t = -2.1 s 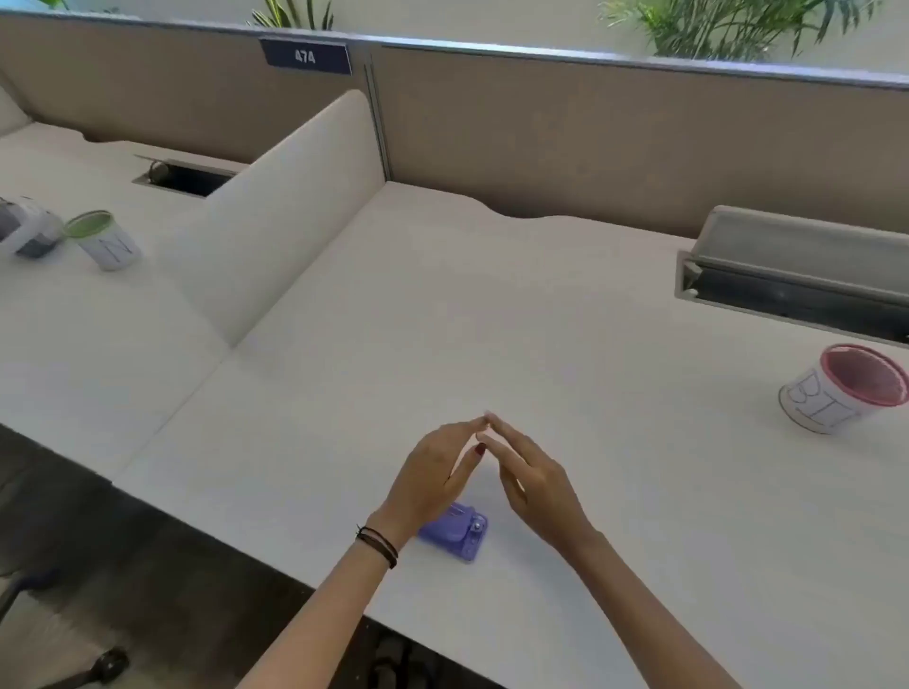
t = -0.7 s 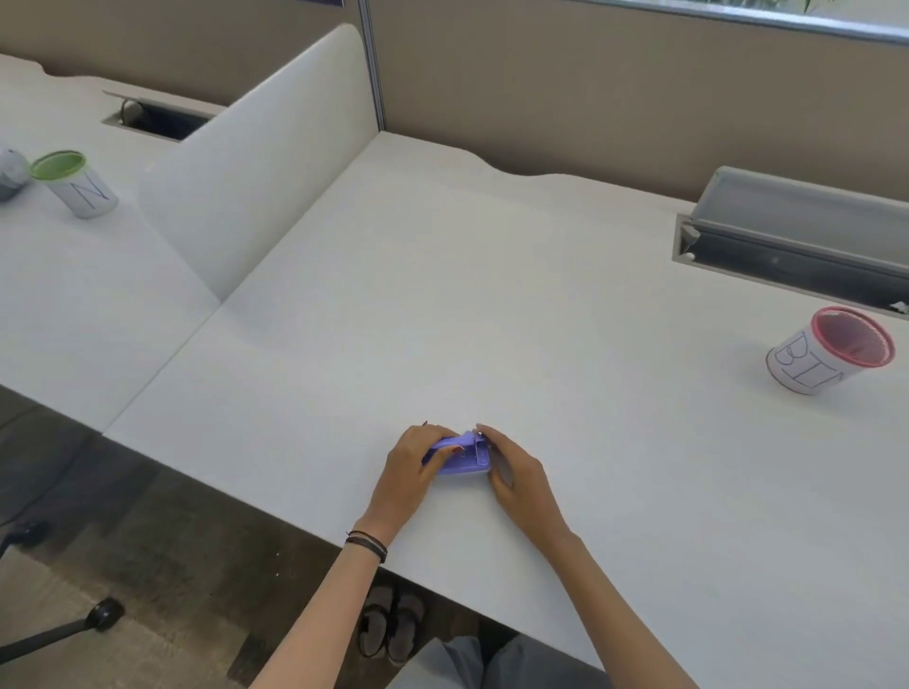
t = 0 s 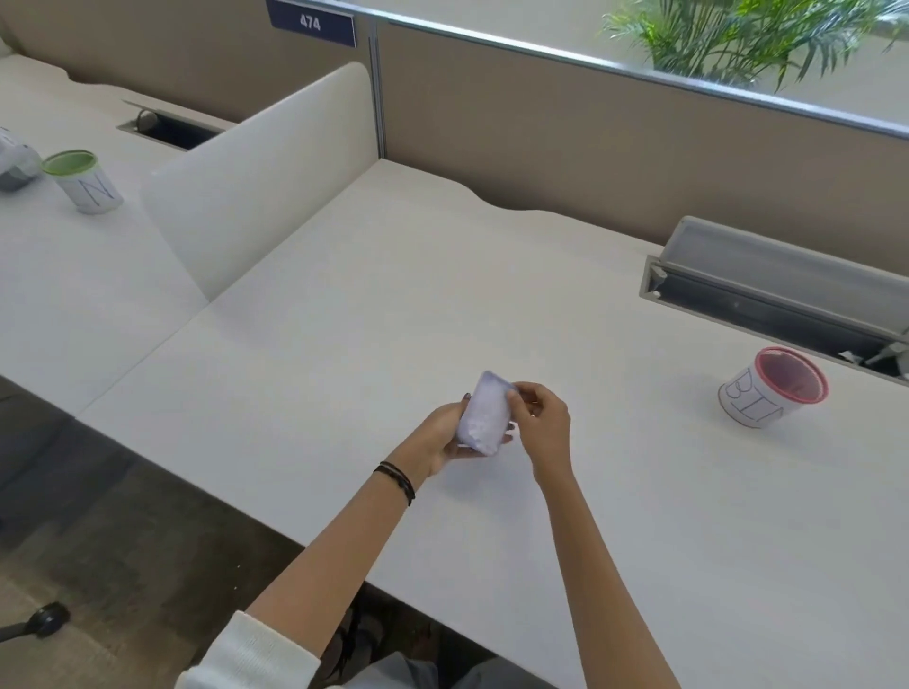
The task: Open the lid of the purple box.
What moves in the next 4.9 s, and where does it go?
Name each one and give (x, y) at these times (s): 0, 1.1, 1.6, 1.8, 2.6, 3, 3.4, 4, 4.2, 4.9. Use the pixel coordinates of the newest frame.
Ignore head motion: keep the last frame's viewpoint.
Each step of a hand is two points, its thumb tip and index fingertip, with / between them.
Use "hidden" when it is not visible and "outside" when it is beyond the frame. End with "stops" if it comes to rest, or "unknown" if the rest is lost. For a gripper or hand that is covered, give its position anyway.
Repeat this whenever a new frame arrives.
purple plastic box (hole punch): (484, 415) (615, 372) (602, 360) (600, 354) (605, 362) (607, 354) (612, 359) (617, 368) (619, 367) (625, 365)
translucent plastic lid: (484, 413) (612, 371) (600, 361) (599, 355) (604, 363) (606, 355) (612, 359) (617, 366) (618, 366) (624, 363)
left hand: (475, 396)/(498, 419) (611, 359)/(634, 371) (596, 343)/(619, 358) (589, 336)/(616, 351) (603, 348)/(626, 368) (607, 344)/(627, 362) (608, 347)/(634, 364) (612, 361)/(635, 369) stops
right hand: (512, 392)/(508, 391) (638, 335)/(636, 338) (624, 320)/(619, 324) (622, 315)/(617, 320) (597, 309)/(593, 311) (605, 304)/(598, 306) (612, 300)/(605, 306) (618, 307)/(616, 311) stops

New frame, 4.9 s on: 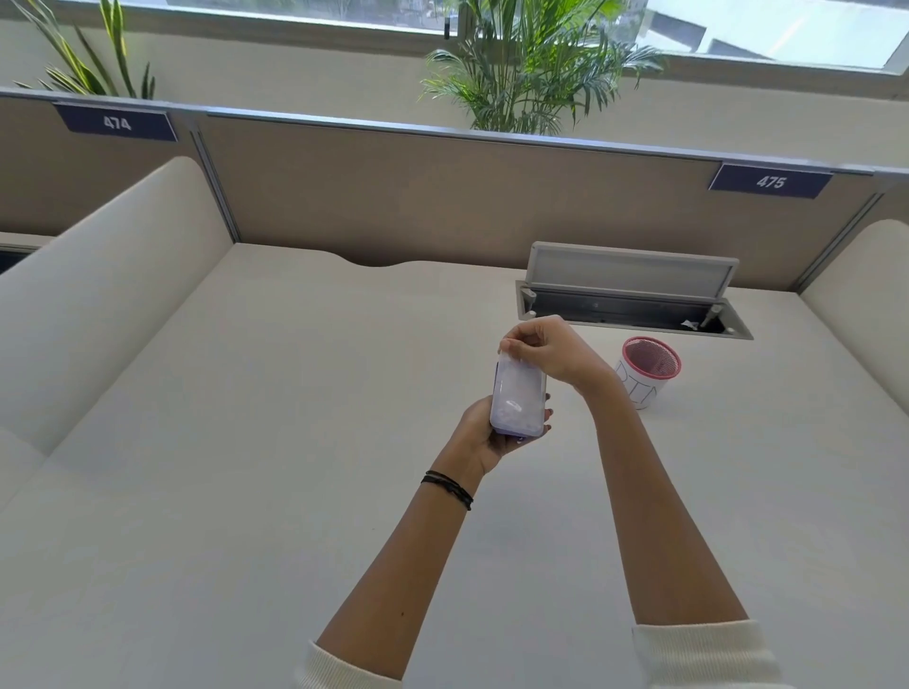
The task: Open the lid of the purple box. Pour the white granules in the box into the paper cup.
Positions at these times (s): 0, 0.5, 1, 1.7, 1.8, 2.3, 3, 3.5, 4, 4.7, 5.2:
purple plastic box (hole punch): (518, 398) (514, 397) (514, 400) (501, 413) (502, 418) (495, 421) (397, 412) (408, 402) (497, 390) (575, 375) (671, 367)
translucent plastic lid: (518, 393) (517, 386) (522, 366) (527, 394) (531, 392) (548, 417) (391, 592) (388, 585) (371, 556) stops
left hand: (510, 392)/(530, 393) (508, 393)/(525, 390) (509, 395)/(529, 392) (494, 409)/(514, 407) (496, 414)/(514, 410) (491, 424)/(507, 416) (393, 414)/(415, 402) (405, 407)/(428, 397) (479, 389)/(508, 381) (553, 378)/(560, 369) (533, 411)/(547, 396)
right hand: (500, 341)/(499, 346) (500, 332)/(499, 340) (521, 310)/(516, 321) (555, 375)/(552, 363) (562, 371)/(560, 355) (592, 401)/(597, 388) (401, 653)/(385, 645) (398, 654)/(384, 642) (513, 427)/(544, 403) (569, 390)/(603, 370) (664, 374)/(695, 368)

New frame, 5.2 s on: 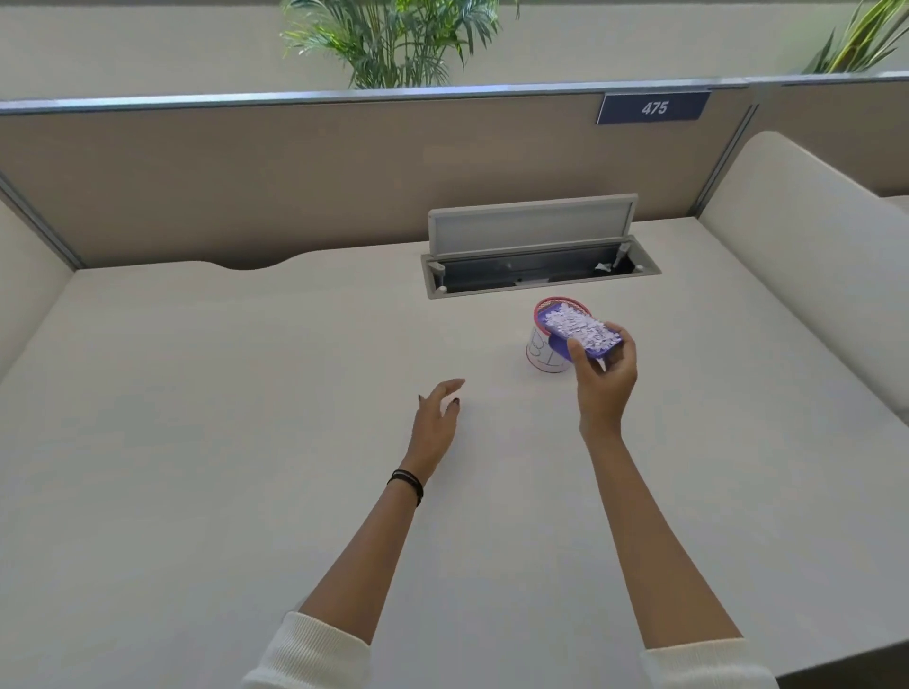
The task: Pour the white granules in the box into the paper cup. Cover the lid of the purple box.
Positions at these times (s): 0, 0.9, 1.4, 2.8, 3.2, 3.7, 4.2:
purple plastic box (hole punch): (579, 331) (602, 306) (580, 305) (505, 346) (425, 408) (372, 445) (323, 467)
left hand: (452, 404)/(464, 383) (445, 425)/(421, 390) (445, 425)/(421, 389) (426, 423)/(415, 397) (368, 416)/(397, 411) (347, 448)/(367, 436) (291, 468)/(325, 455)
right hand: (573, 341)/(603, 327) (583, 317)/(620, 279) (574, 325)/(578, 285) (504, 363)/(521, 332) (423, 422)/(440, 390) (368, 467)/(386, 429) (362, 504)/(353, 469)

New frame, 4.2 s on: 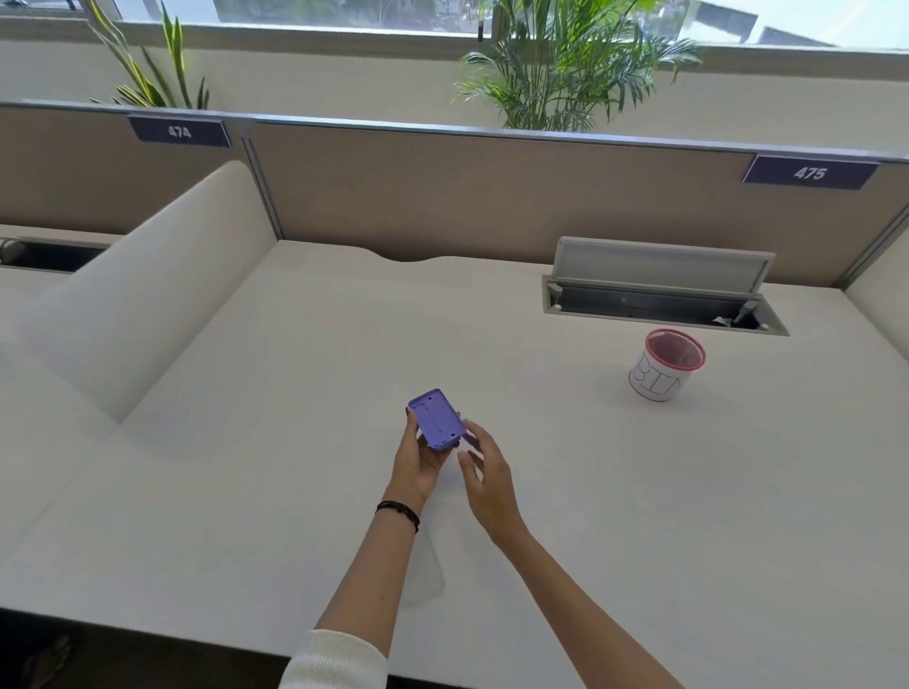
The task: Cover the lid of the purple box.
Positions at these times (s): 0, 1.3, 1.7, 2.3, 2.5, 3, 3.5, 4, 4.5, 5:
purple plastic box (hole punch): (436, 419) (405, 445) (428, 447) (425, 448) (429, 448) (427, 451) (425, 449) (423, 448) (429, 446) (445, 463)
translucent plastic lid: (422, 571) (470, 443) (435, 424) (422, 443) (425, 437) (423, 446) (423, 447) (420, 446) (428, 443) (443, 464)
left hand: (412, 412)/(439, 410) (382, 432)/(413, 429) (404, 430)/(432, 427) (404, 432)/(438, 434) (406, 431)/(434, 434) (404, 432)/(437, 439) (415, 435)/(436, 434) (406, 432)/(428, 429) (419, 429)/(429, 427) (446, 439)/(460, 442)
right hand: (464, 453)/(463, 423) (500, 434)/(498, 423) (459, 443)/(450, 433) (453, 464)/(438, 459) (458, 462)/(441, 443) (446, 471)/(436, 460) (447, 482)/(430, 467) (441, 493)/(429, 470) (440, 495)/(429, 466) (469, 437)/(455, 440)

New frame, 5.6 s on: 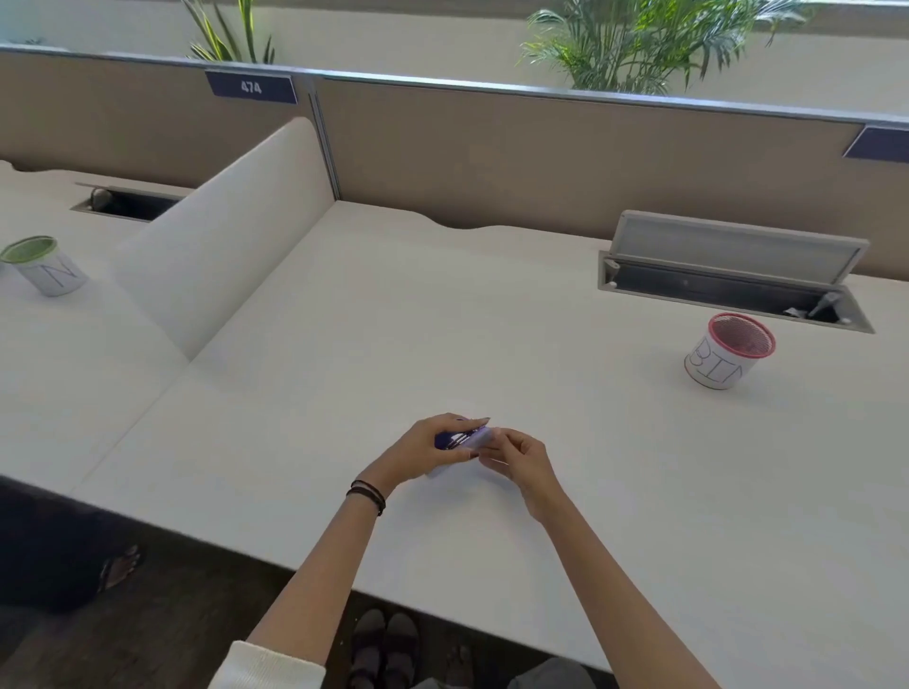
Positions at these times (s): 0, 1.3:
purple plastic box (hole punch): (456, 443) (454, 493)
left hand: (477, 450)/(489, 421) (478, 513)/(489, 459)
right hand: (494, 430)/(477, 435) (529, 455)/(513, 442)

